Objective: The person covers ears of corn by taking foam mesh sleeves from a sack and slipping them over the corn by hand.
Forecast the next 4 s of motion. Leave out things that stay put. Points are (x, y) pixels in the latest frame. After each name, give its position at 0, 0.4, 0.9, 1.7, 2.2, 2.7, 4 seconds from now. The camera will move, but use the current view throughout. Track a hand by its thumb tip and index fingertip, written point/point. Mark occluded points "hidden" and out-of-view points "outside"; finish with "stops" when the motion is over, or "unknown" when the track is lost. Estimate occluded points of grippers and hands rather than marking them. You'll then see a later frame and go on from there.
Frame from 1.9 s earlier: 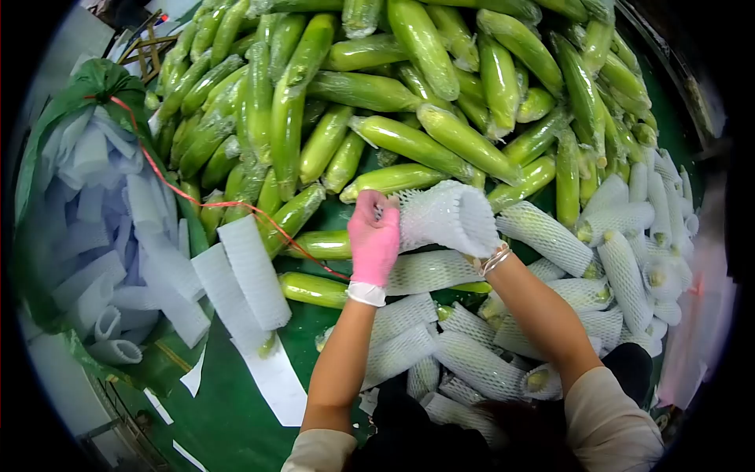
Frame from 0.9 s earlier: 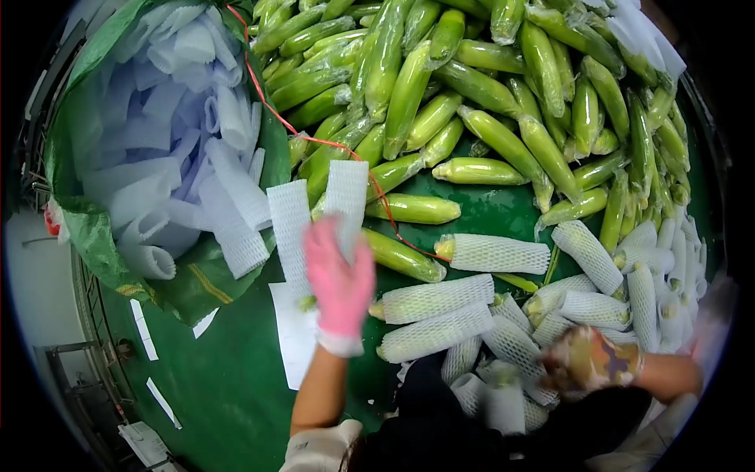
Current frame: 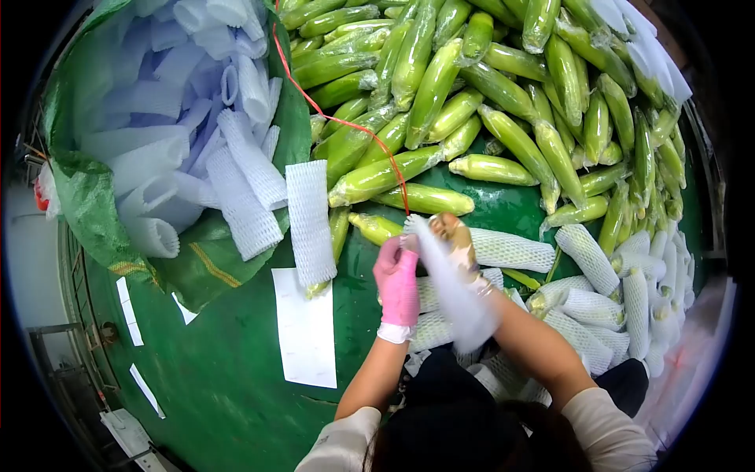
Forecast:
white foam mesh sleeve: (451, 283) (429, 277) (408, 239) (573, 375) hidden hidden hidden
plastic-wrapped ear of corn: (382, 231) (382, 231) (406, 241) (572, 370) hidden hidden hidden
white foam mesh sleeve: (310, 223) (310, 223) (310, 223) (318, 225) (353, 282) (342, 189) (368, 290)
plastic-wrapped ear of corn: (385, 176) (385, 176) (385, 176) (385, 176) (385, 176) (385, 176) (367, 303)
left hand: (413, 243)/(416, 237) (401, 248)/(409, 260) (394, 230)/(397, 236) (317, 236)/(299, 226) (317, 219)/(342, 210) (343, 162)/(334, 159) (352, 249)/(350, 245)
right hand: (433, 221)/(431, 225) (425, 266)/(433, 253) (399, 196)/(409, 201) (499, 403)/(502, 367) (378, 218)/(388, 186) (377, 186)/(368, 182) (356, 239)/(365, 236)

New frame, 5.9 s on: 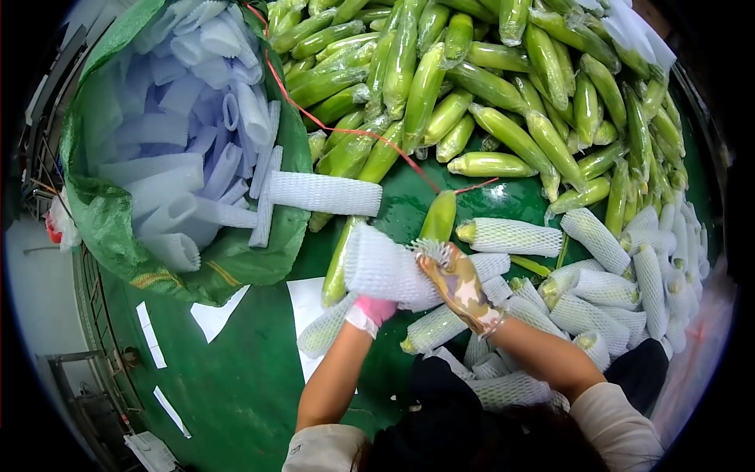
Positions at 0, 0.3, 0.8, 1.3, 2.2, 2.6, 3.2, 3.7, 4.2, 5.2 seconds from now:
white foam mesh sleeve: (392, 267) (427, 164) (446, 286) (407, 293) stops
plastic-wrapped ear of corn: (438, 221) (428, 186) (448, 283) (406, 285) stops
white foam mesh sleeve: (324, 194) (324, 194) (324, 194) (361, 194) (376, 262) (313, 291) (330, 186) (342, 215) (361, 373) (340, 337)
plastic-wrapped ear of corn: (339, 262) (339, 262) (339, 262) (339, 262) (339, 262) (339, 262) (342, 203) (340, 217) (358, 377) (363, 336)
left hand: (395, 263)/(410, 253) (400, 177)/(421, 191) (407, 241)/(399, 227) (321, 202)/(318, 195) (319, 244)/(332, 236) (327, 268)/(326, 279) (352, 228)/(347, 203) (322, 216)/(325, 215) (351, 374)/(363, 369) (330, 206)/(342, 188)
right hand: (421, 261)/(421, 250) (422, 152)/(420, 165) (426, 263)/(423, 235) (384, 212)/(381, 160) (354, 239)/(352, 239) (337, 270)/(341, 272) (354, 177)/(363, 184) (356, 196)/(360, 202) (390, 361)/(365, 323) (352, 208)/(345, 191)

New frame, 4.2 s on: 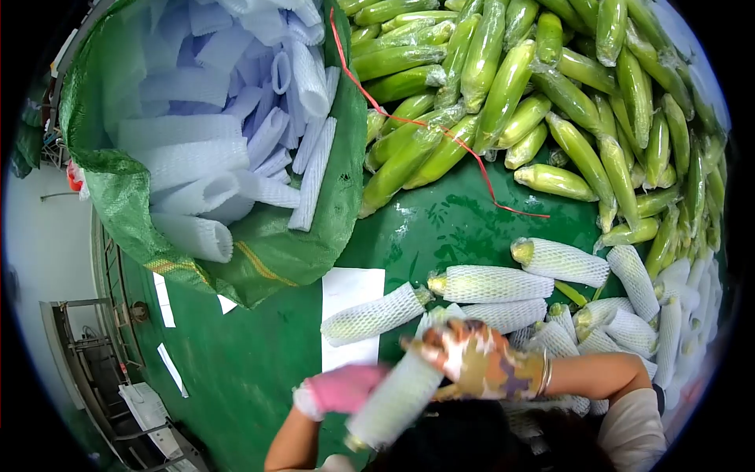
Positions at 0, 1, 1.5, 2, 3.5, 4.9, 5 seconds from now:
white foam mesh sleeve: hidden (416, 282) (359, 205) (413, 303) (441, 379) (436, 359) (436, 359)
plastic-wrapped ear of corn: (399, 169) (399, 169) (399, 169) (435, 276) (442, 381) (436, 359) (436, 359)
left hand: (382, 386)/(393, 379) (397, 207)/(411, 185) (368, 178)/(356, 172) (466, 266)/(466, 239) (370, 233)/(367, 228) (398, 192)/(416, 192) (402, 198)/(411, 195)
right hand: (429, 382)/(411, 340) (428, 218)/(419, 193) (401, 189)/(395, 193) (451, 236)/(459, 237) (422, 376)/(411, 344) (413, 218)/(415, 199) (413, 226)/(420, 196)

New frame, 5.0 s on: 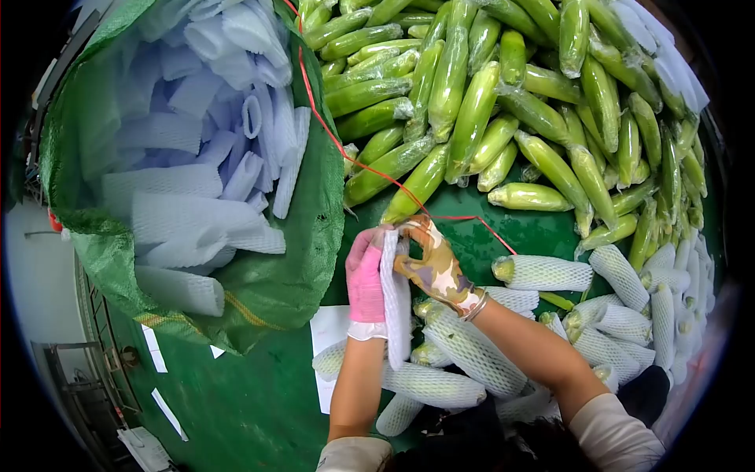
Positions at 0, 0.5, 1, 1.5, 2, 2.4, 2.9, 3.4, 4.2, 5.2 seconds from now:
white foam mesh sleeve: (395, 297) (447, 270) (410, 225) (474, 287) (447, 272) (451, 346) (511, 409) hidden hidden hidden
plastic-wrapped ear of corn: (418, 184) (418, 184) (418, 184) (464, 266) (448, 272) (439, 335) (520, 413) (498, 400) stops
white foam mesh sleeve: hidden hidden hidden hidden hidden hidden (286, 146) (423, 281) (358, 195) (422, 227)
plastic-wrapped ear of corn: (387, 171) (387, 171) (387, 171) (387, 171) (387, 171) (387, 171) (387, 171) (387, 171) (387, 171) (437, 227)
white foam mesh sleeve: (291, 163) (291, 163) (291, 163) (291, 163) (291, 163) (291, 163) (295, 151) (331, 256) (295, 237) (350, 224)
left hand: (379, 236)/(388, 232) (385, 234)/(398, 220) (411, 217)/(409, 206) (422, 251)/(429, 266) (422, 250)/(422, 260) (398, 330)/(398, 309) (290, 204)/(284, 201) (380, 317)/(396, 293) (365, 182)/(354, 175) (417, 228)/(419, 224)
right hand: (393, 261)/(397, 231) (402, 240)/(409, 234) (421, 222)/(420, 215) (461, 230)/(460, 237) (446, 235)/(453, 246) (477, 392)/(467, 314) (564, 402)/(547, 365) (461, 230)/(462, 202) (399, 193)/(389, 193) (463, 204)/(470, 214)

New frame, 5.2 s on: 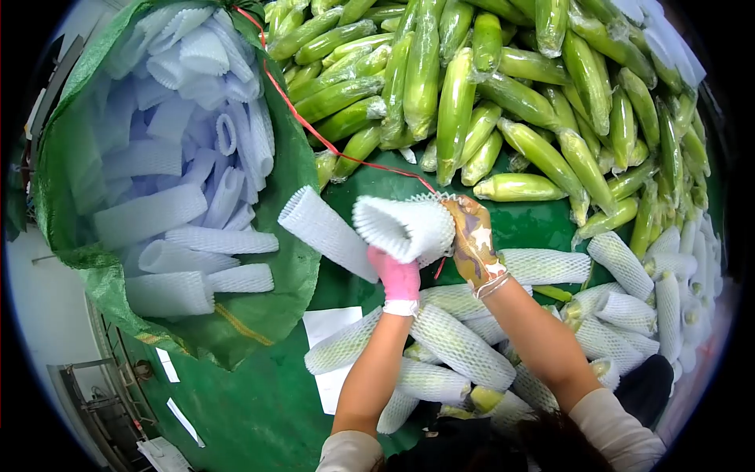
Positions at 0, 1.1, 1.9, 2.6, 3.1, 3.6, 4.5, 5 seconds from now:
white foam mesh sleeve: (405, 228) (503, 419) (522, 387) hidden hidden hidden hidden hidden
plastic-wrapped ear of corn: (413, 230) (502, 417) (522, 387) hidden hidden hidden hidden hidden
white foam mesh sleeve: (327, 232) (353, 214) (551, 178) (532, 258) (485, 203) (649, 278) (646, 376) hidden
plastic-wrapped ear of corn: (519, 188) (519, 188) (519, 188) (522, 229) (477, 201) (641, 277) (646, 376) hidden
left hand: (395, 231)/(397, 227) (366, 229)/(349, 220) (514, 157)/(512, 157) (536, 210)/(538, 214) (465, 184)/(471, 190) (609, 286)/(606, 261) (614, 396)/(616, 361) outside
right hand: (441, 203)/(449, 213) (543, 415)/(535, 398) (536, 190)/(526, 181) (564, 193)/(557, 197) (521, 185)/(528, 178) (656, 338)/(660, 299) outside/(615, 470) unknown

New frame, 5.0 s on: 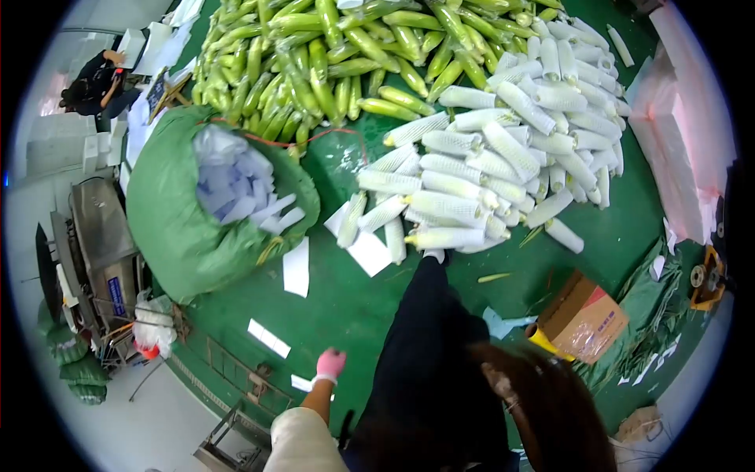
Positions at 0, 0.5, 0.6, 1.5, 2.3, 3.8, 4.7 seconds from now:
green woven sack of foam sleeves: (218, 198) (218, 198) (218, 198) (218, 198) (218, 198) (188, 143) (198, 161)
left hand: (347, 353)/(342, 354) (340, 418)/(342, 415) (325, 413)/(329, 410) (201, 343)/(208, 346) (208, 356)/(211, 361) (139, 199)/(144, 200) (182, 150)/(173, 150)
right hand: (491, 371)/(493, 370) (472, 344)/(471, 345) (462, 338)/(462, 338) (335, 378)/(342, 379) (314, 334)/(318, 335) (139, 191)/(154, 176) (200, 122)/(207, 110)

